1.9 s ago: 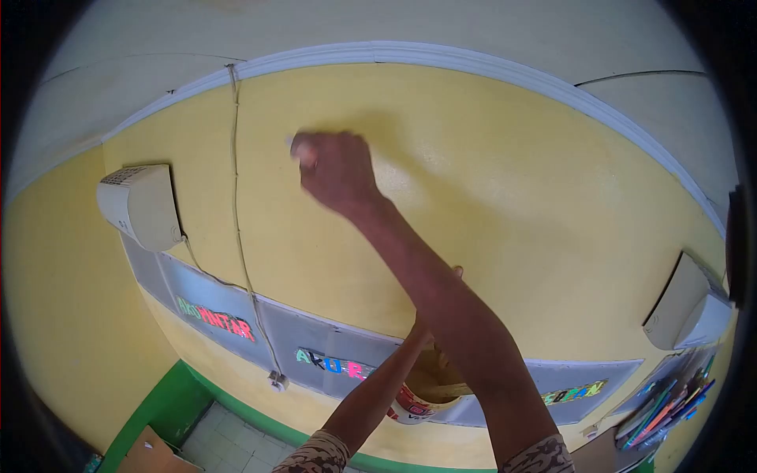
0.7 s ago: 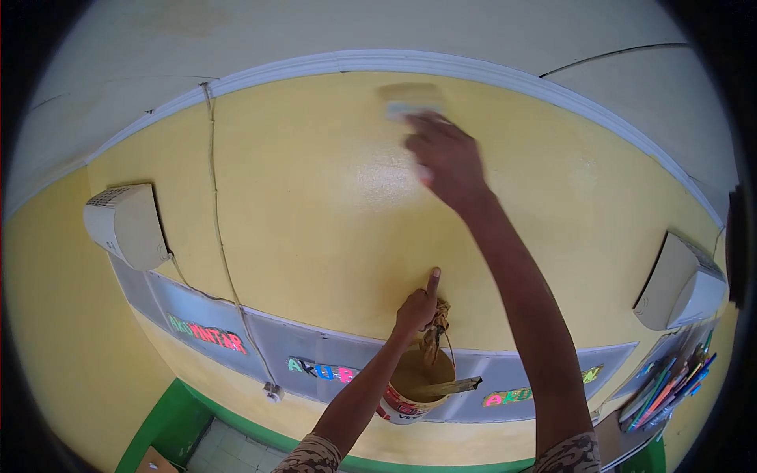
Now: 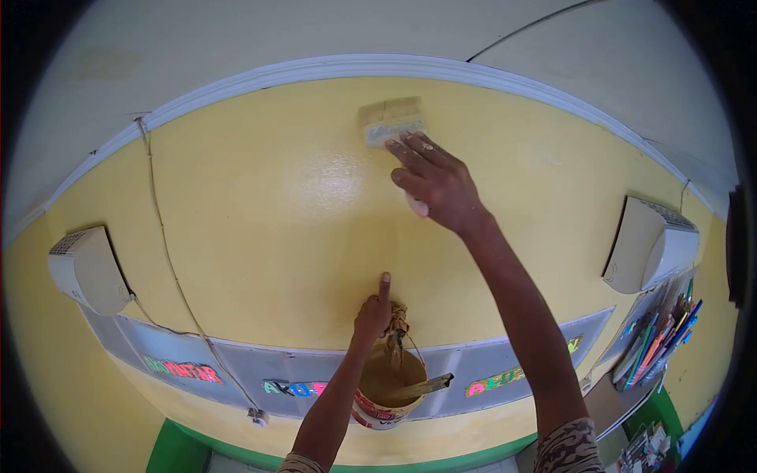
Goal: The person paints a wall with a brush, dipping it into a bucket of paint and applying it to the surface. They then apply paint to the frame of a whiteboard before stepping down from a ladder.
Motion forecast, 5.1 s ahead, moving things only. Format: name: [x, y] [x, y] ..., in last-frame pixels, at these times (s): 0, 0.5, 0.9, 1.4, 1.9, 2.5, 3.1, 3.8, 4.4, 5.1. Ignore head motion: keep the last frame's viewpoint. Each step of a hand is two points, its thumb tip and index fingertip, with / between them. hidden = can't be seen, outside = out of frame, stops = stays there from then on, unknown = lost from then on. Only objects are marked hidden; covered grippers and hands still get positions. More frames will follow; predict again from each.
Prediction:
wide paintbrush: [396, 137] [564, 145] [490, 137] [581, 155] [559, 180] [410, 244] [590, 259] [567, 267] [403, 257] [490, 241]
paint bucket with rag-wrapped handle: [388, 390] [388, 391] [391, 390] [390, 389] [392, 389] [391, 390] [390, 390] [392, 390] [387, 392] [381, 404]
left hand: [384, 278]/[388, 314] [384, 278]/[388, 314] [385, 278]/[386, 318] [385, 279]/[388, 316] [386, 279]/[387, 318] [388, 284]/[383, 306] [386, 281]/[383, 312] [388, 280]/[387, 319] [385, 299]/[382, 307] [376, 322]/[369, 359]
right hand: [432, 170]/[416, 164] [560, 162]/[556, 152] [507, 180]/[501, 170] [578, 165]/[578, 159] [577, 190]/[579, 186] [421, 274]/[420, 262] [585, 264]/[587, 259] [569, 275]/[572, 271] [414, 280]/[415, 275] [479, 262]/[477, 258]

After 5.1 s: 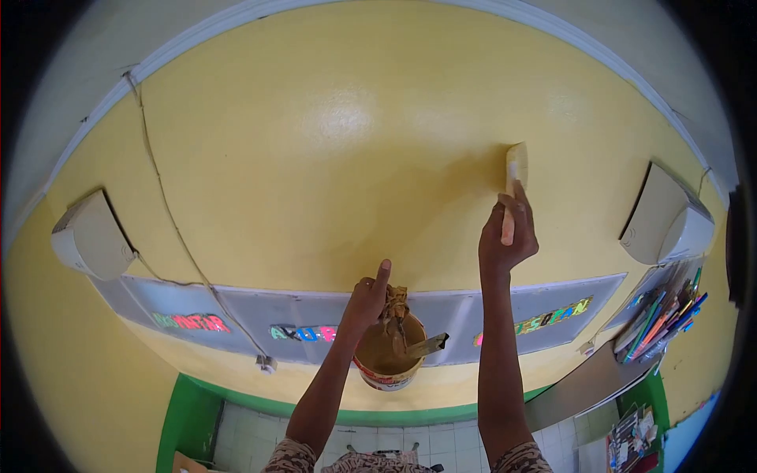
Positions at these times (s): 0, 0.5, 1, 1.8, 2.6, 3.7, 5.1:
wide paintbrush: [515, 180] [507, 194] [513, 197] [393, 217] [485, 228] [478, 136] [378, 354]
paint bucket with rag-wrapped handle: [389, 352] [380, 361] [379, 361] [375, 358] stops
paint-covered stick with dark tip: [425, 346] [410, 351] [405, 346] [402, 350] [403, 350] [406, 349] [412, 342]
left hand: [387, 262]/[378, 303] [375, 281]/[376, 315] [370, 285]/[370, 312] [364, 282]/[363, 308] [367, 282]/[362, 303] [367, 282]/[366, 304] [368, 280]/[367, 311]
right hand: [501, 202]/[500, 197] [499, 207]/[510, 193] [506, 209]/[519, 196] [397, 228]/[403, 219] [488, 243]/[492, 232] [489, 171]/[487, 152] [379, 352]/[384, 353]

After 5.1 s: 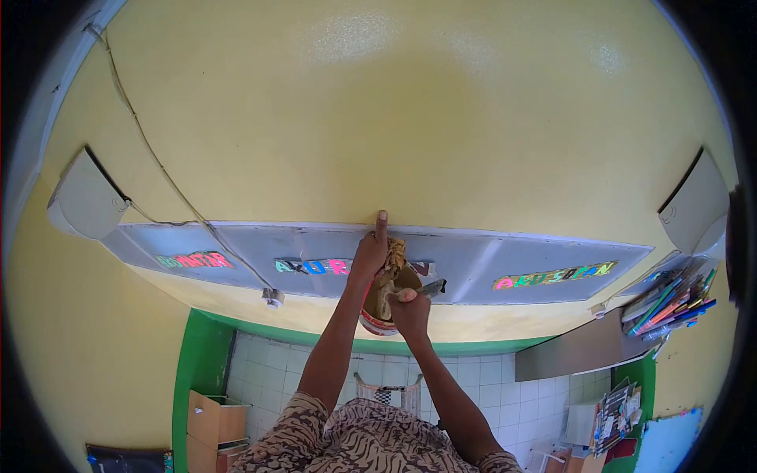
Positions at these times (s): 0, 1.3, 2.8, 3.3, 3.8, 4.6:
wide paintbrush: [392, 297] [389, 319] [386, 291] [378, 289] [395, 298] [454, 242]
paint-covered stick with dark tip: [432, 287] hidden [430, 283] [427, 287] [425, 284] [414, 291]
right hand: [394, 294]/[399, 296] [397, 290]/[402, 280] [393, 288]/[395, 288] [391, 286]/[390, 287] [421, 310]/[419, 305] [479, 268]/[478, 250]

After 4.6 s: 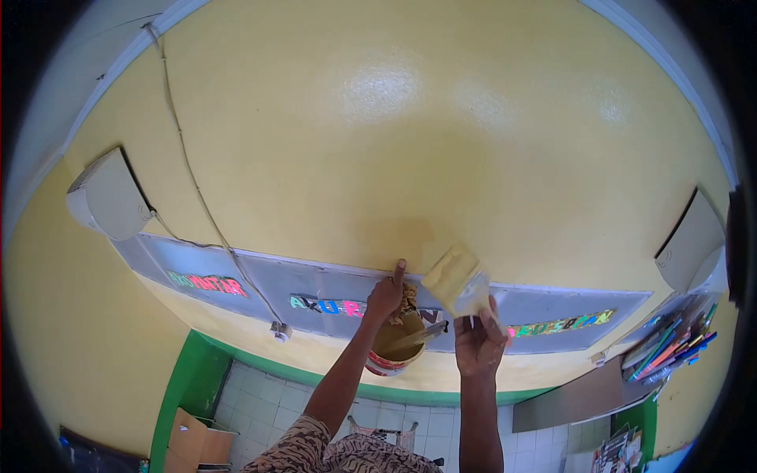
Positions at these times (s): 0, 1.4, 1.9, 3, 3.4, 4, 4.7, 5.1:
wide paintbrush: [465, 290] [393, 97] [291, 188] [339, 37] [281, 114] [349, 194] [521, 239] [544, 245]
paint-covered stick with dark tip: [423, 335] [421, 336] [408, 342] [422, 335] [412, 340] [438, 326] [423, 336] [422, 338]
right hand: [486, 313]/[486, 298] [382, 138]/[370, 114] [306, 209]/[299, 200] [334, 72]/[325, 55] [293, 128]/[289, 119] [352, 227]/[350, 208] [509, 260]/[513, 256] [544, 263]/[546, 263]

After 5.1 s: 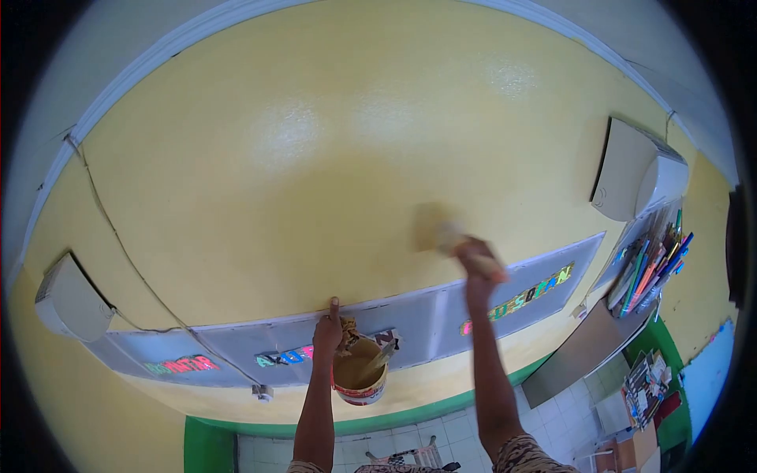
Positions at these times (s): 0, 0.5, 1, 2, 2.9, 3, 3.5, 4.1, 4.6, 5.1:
wide paintbrush: [453, 239] [400, 249] [562, 221] [351, 286] [409, 292] [497, 265] [397, 302] [503, 309] [494, 324] [484, 332]
paint bucket with rag-wrapped handle: [360, 371] [363, 370] [362, 370] [363, 373] [362, 370] [360, 370] [362, 370] [362, 369] [364, 372] [377, 378]
paint-covered stick with dark tip: [380, 359] [383, 356] [383, 355] [380, 360] [380, 358] [381, 357] [381, 357] [384, 354] [386, 357] [398, 359]
left hand: [334, 300]/[334, 323] [334, 300]/[340, 322] [336, 301]/[341, 323] [336, 300]/[340, 324] [334, 299]/[340, 324] [335, 300]/[339, 324] [335, 299]/[337, 323] [336, 299]/[340, 322] [345, 309]/[347, 332] [353, 311]/[357, 335]
right hand: [459, 255]/[460, 255] [415, 263]/[414, 261] [551, 225]/[554, 221] [373, 294]/[371, 290] [419, 312]/[421, 311] [499, 279]/[500, 276] [408, 315]/[410, 312] [506, 319]/[514, 314] [499, 333]/[507, 328] [490, 339]/[498, 334]

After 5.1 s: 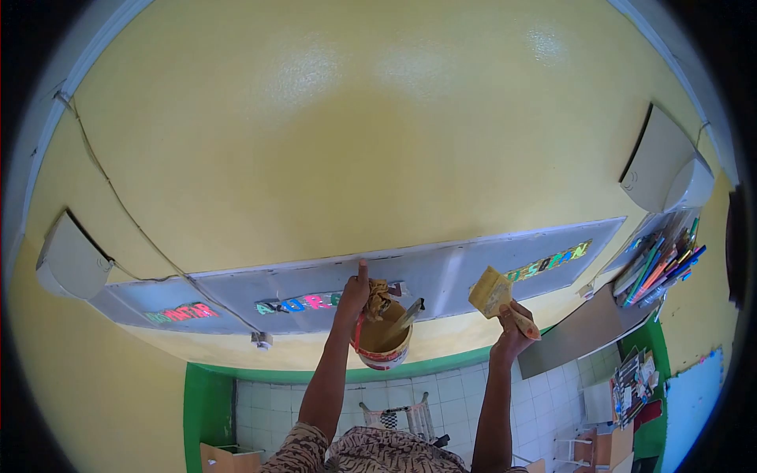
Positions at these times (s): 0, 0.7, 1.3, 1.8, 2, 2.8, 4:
wide paintbrush: [499, 299] [407, 328] [373, 325] [372, 324] [383, 324] [398, 336] [415, 345]
paint-covered stick with dark tip: [406, 317] [413, 307] [405, 308] [406, 307] [414, 302] [410, 307] [404, 313]
left hand: [363, 260]/[364, 286] [363, 258]/[364, 286] [364, 258]/[365, 285] [365, 260]/[362, 269] [364, 259]/[363, 280] stops
right hand: [505, 308]/[514, 304] [410, 330]/[415, 324] [365, 319]/[371, 308] [365, 316]/[368, 306] [393, 316]/[397, 317] [418, 339]/[418, 337] [440, 352]/[440, 352]

